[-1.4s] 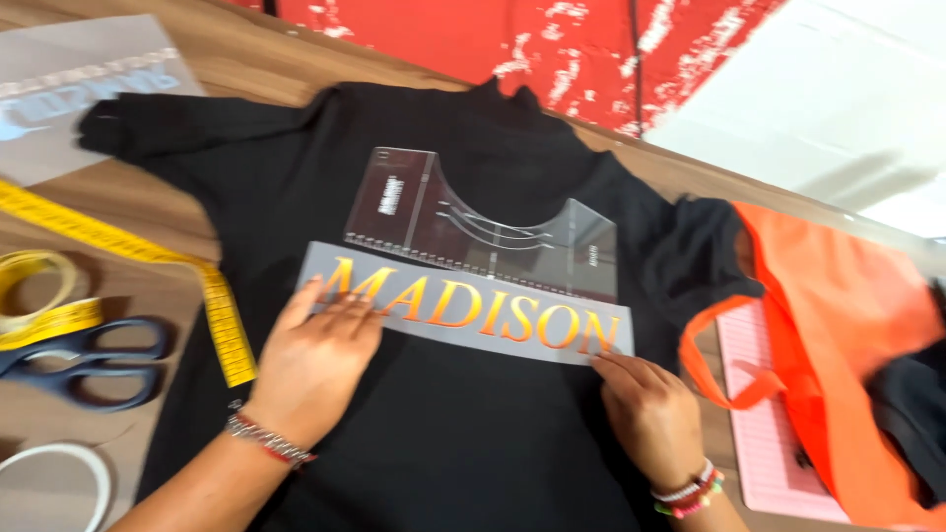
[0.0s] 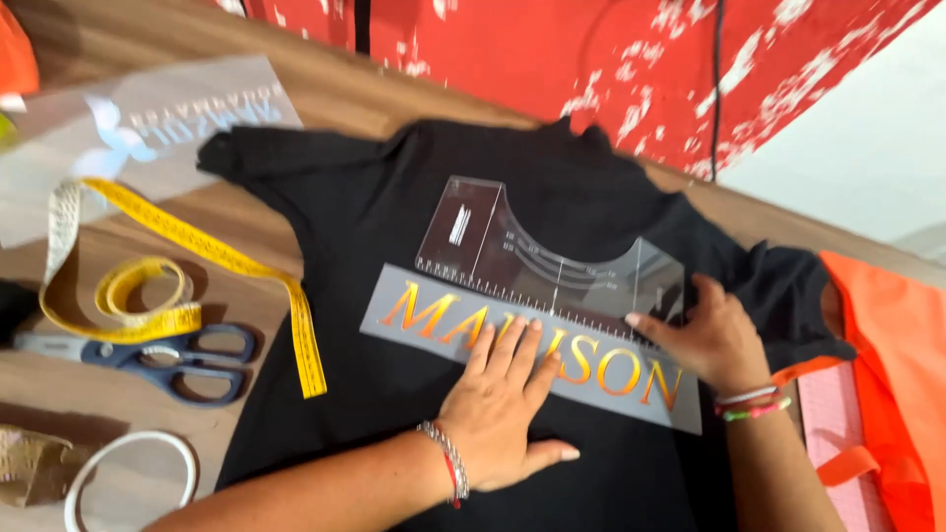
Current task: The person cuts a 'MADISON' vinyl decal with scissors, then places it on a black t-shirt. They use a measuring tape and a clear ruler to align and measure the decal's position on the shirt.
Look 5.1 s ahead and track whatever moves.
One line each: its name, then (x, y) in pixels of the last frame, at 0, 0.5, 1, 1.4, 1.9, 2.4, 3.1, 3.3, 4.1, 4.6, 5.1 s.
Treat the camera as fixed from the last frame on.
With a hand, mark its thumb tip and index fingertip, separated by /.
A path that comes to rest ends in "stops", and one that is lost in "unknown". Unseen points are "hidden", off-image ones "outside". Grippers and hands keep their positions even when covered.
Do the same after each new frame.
right hand: (630, 320)/(700, 279) (637, 317)/(680, 283) (636, 313)/(663, 290) (635, 303)/(692, 269) (632, 274)/(673, 236) (637, 290)/(666, 247) (637, 286)/(662, 247) (664, 260)/(686, 229) (678, 253)/(682, 244) (672, 257)/(679, 252) (672, 259)/(677, 253)

